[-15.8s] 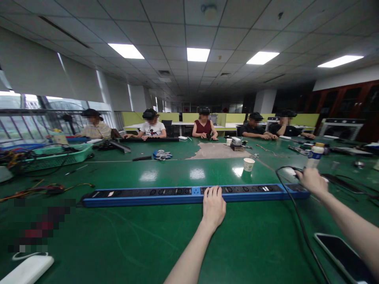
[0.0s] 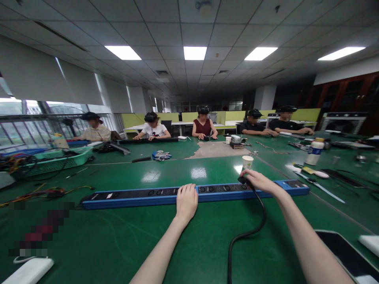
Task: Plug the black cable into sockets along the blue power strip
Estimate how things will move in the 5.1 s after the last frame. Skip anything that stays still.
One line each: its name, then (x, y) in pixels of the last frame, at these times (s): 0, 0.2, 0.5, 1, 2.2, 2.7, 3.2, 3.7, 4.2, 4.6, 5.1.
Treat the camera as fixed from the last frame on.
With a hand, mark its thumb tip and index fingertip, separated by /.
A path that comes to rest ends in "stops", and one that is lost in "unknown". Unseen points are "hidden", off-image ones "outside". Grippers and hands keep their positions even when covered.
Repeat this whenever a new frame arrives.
black power cable with plug: (255, 231) (252, 237) (228, 217) (229, 212) (232, 211) (227, 208) (277, 221) (262, 221) (263, 221) (260, 222) (259, 225)
right hand: (246, 177)/(241, 177) (249, 190)/(239, 182) (238, 181)/(243, 182) (236, 175)/(241, 178) (231, 178)/(236, 179) (241, 165)/(247, 164) (267, 174)/(265, 170) (256, 179)/(253, 178) (256, 180)/(257, 179) (256, 181)/(254, 179) (255, 184)/(254, 182)

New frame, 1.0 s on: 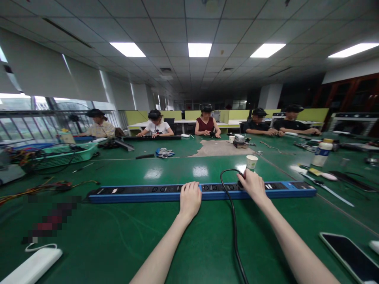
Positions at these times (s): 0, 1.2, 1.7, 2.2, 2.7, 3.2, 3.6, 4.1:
black power cable with plug: (233, 211) (236, 210) (231, 207) (282, 223) (267, 222) (268, 222) (265, 223) (264, 226)
right hand: (240, 174)/(246, 178) (236, 178)/(241, 178) (247, 164)/(252, 164) (274, 174)/(271, 170) (261, 179)/(259, 178) (262, 181)/(262, 179) (261, 181)/(259, 179) (260, 184)/(260, 182)

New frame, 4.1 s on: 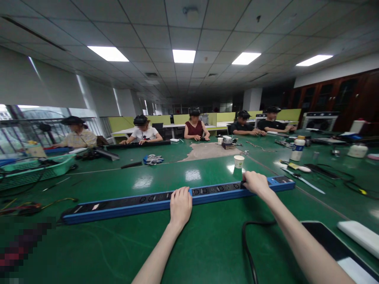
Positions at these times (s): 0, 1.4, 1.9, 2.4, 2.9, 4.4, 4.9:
black power cable with plug: (252, 222) (270, 224) (283, 221) (279, 223) (277, 222) hidden (282, 218)
right hand: (246, 182)/(246, 181) (268, 180)/(268, 178) (280, 169)/(281, 167) (276, 177)/(277, 175) (278, 180)/(277, 177) unknown

